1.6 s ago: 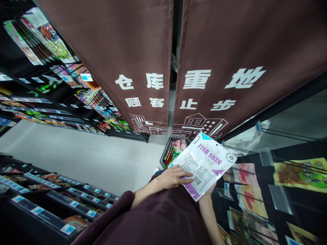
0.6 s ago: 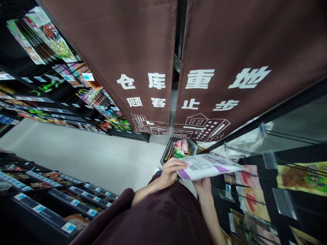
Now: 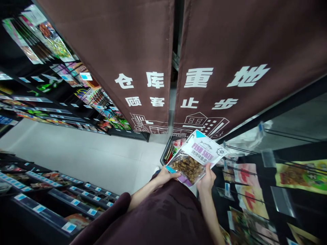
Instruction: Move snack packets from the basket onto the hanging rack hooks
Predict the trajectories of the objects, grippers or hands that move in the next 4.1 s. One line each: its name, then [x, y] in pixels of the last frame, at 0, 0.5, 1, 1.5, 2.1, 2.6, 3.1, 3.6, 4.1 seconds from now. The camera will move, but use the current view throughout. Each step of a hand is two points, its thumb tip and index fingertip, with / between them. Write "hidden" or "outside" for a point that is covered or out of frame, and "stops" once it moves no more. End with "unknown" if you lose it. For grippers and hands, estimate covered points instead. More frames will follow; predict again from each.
white and purple fish skin packet: [195, 158] [192, 158] [193, 158] [194, 158] [193, 158] [189, 158] [186, 158] [180, 155] [168, 148]
left hand: [181, 175]/[179, 170] [181, 172]/[179, 166] [179, 168]/[178, 166] [173, 162]/[173, 161] [174, 164]/[172, 166] [171, 164]/[168, 164] [176, 181]/[183, 167] [171, 163]/[172, 159] [155, 152]/[157, 150]
right hand: [207, 163]/[202, 162] [206, 163]/[199, 164] [205, 163]/[200, 163] [206, 163]/[200, 165] [206, 163]/[201, 163] [201, 163]/[196, 165] [195, 163]/[193, 161] [194, 165]/[188, 165] [186, 166]/[183, 167]

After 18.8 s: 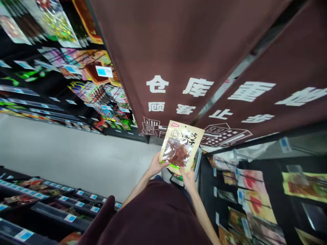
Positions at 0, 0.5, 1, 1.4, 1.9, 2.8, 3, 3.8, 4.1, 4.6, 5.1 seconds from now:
cream meat jerky packet: [180, 147] [173, 148] [174, 145] [173, 146] [173, 144] [175, 145] [176, 145] [177, 146] [176, 146] [176, 147] [171, 144]
left hand: [170, 164]/[167, 153] [164, 165]/[161, 157] [166, 162]/[162, 155] [162, 163]/[162, 156] [160, 160]/[161, 156] [158, 160]/[158, 160] [158, 160]/[159, 160] [160, 160]/[160, 160] [159, 160]/[160, 160] [167, 168]/[164, 150] [162, 159]/[167, 155]
right hand: [179, 166]/[176, 169] [172, 170]/[172, 176] [175, 165]/[174, 167] [175, 166]/[176, 172] [174, 165]/[175, 171] [172, 166]/[171, 172] [172, 166]/[171, 172] [173, 166]/[172, 172] [173, 166]/[172, 172] [174, 167]/[174, 177] [162, 175]/[160, 180]

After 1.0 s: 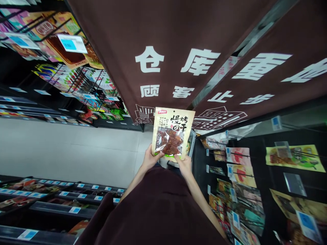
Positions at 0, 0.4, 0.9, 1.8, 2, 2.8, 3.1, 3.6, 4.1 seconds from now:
left hand: [165, 153]/[160, 146] [161, 154]/[160, 146] [158, 152]/[159, 147] [156, 151]/[157, 151] [157, 152]/[157, 151] [158, 152]/[158, 151] [158, 151]/[158, 151] [166, 158]/[162, 141] [161, 151]/[165, 146]
right hand: [174, 154]/[173, 156] [175, 155]/[176, 161] [173, 154]/[174, 160] [171, 155]/[170, 161] [171, 156]/[171, 162] [172, 156]/[171, 161] [172, 155]/[171, 162] [173, 157]/[174, 166] [163, 169]/[161, 174]

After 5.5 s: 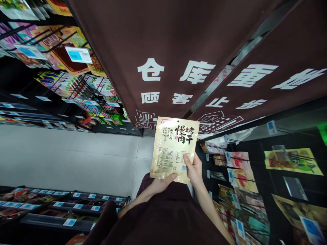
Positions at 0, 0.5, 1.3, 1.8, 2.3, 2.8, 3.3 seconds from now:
left hand: [176, 174]/[176, 160] [176, 173]/[176, 160] [177, 174]/[179, 163] [180, 174]/[181, 165] [180, 173]/[181, 162] [179, 172]/[178, 163] [178, 173]/[176, 161]

